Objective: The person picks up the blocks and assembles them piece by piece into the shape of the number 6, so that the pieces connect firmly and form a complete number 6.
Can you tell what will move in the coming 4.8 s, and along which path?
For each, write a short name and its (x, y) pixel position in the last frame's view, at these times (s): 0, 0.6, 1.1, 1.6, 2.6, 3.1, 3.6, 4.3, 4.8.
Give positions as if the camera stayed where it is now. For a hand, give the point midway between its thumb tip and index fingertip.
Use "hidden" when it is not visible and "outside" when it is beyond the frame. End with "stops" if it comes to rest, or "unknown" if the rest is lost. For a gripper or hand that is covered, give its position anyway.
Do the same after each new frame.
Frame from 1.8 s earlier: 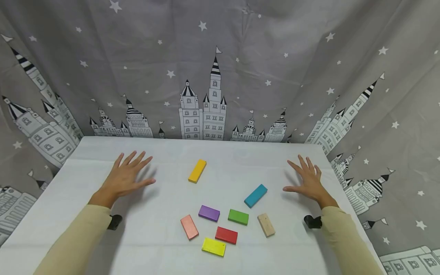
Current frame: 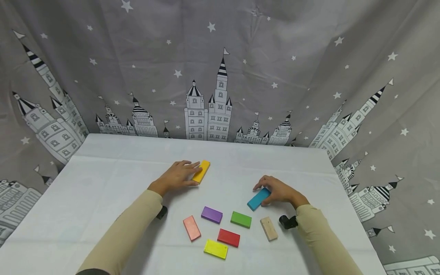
blue block: (258, 199) (259, 199) (259, 199) (256, 195) (243, 181) (236, 172) (230, 164) (222, 158) (218, 157)
right hand: (249, 197) (250, 197) (251, 198) (248, 194) (237, 179) (230, 171) (224, 164) (218, 159) (214, 157)

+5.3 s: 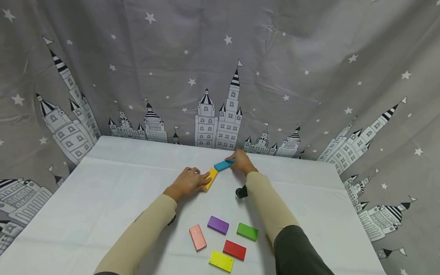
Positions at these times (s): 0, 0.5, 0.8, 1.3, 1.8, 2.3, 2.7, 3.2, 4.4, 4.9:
green block: (247, 231) (247, 231) (247, 231) (247, 231) (247, 231) (247, 231) (247, 231) (247, 231) (242, 214) (234, 205)
right hand: (220, 164) (219, 164) (219, 163) (224, 161) (233, 169) (232, 189) (233, 209) (237, 226) (232, 214) (225, 205)

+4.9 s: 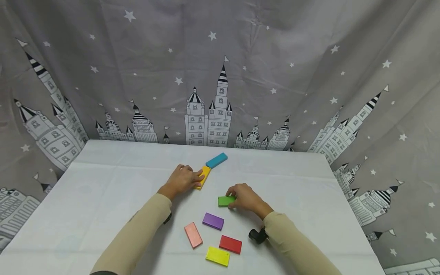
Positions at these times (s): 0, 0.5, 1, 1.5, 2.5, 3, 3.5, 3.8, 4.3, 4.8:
green block: (228, 201) (220, 199) (214, 198) (212, 197) (208, 195) (207, 195) (208, 195) stops
right hand: (218, 201) (213, 199) (207, 197) (205, 196) (201, 195) (201, 195) (201, 195) (201, 195) (204, 192) (209, 187)

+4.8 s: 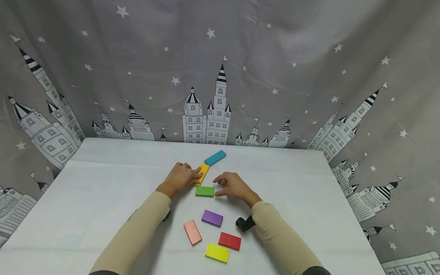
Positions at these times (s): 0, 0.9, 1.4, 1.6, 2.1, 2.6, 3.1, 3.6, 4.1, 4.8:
natural wood block: hidden (275, 233) (276, 234) (274, 230) (261, 214) (242, 201) (232, 198) (229, 197) (226, 196) (225, 197)
right hand: (206, 188) (259, 227) (262, 230) (261, 226) (249, 211) (230, 199) (220, 196) (216, 194) stops

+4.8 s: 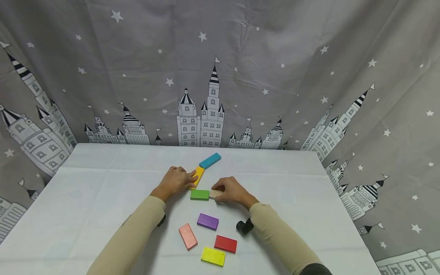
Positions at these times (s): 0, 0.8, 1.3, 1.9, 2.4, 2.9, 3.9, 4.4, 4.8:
red block: (225, 244) (225, 244) (223, 242) (227, 231) (237, 213) (239, 207) stops
right hand: (205, 193) (214, 217) (208, 240) (213, 230) (225, 211) (226, 204) stops

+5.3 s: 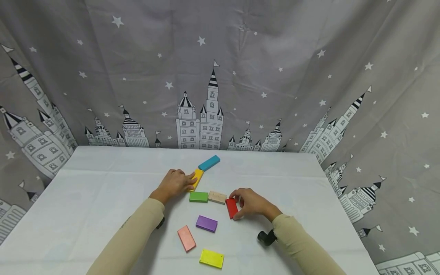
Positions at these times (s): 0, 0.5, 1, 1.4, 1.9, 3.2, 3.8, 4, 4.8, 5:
red block: (232, 209) (232, 208) (232, 205) (232, 203) (232, 199) (232, 199) (232, 199) (232, 199) hidden hidden
purple block: (206, 224) (206, 224) (206, 224) (206, 224) (206, 224) (220, 228) (225, 228) stops
right hand: (223, 207) (222, 206) (200, 212) (193, 221) (192, 225) (206, 231) (211, 231) (212, 231) stops

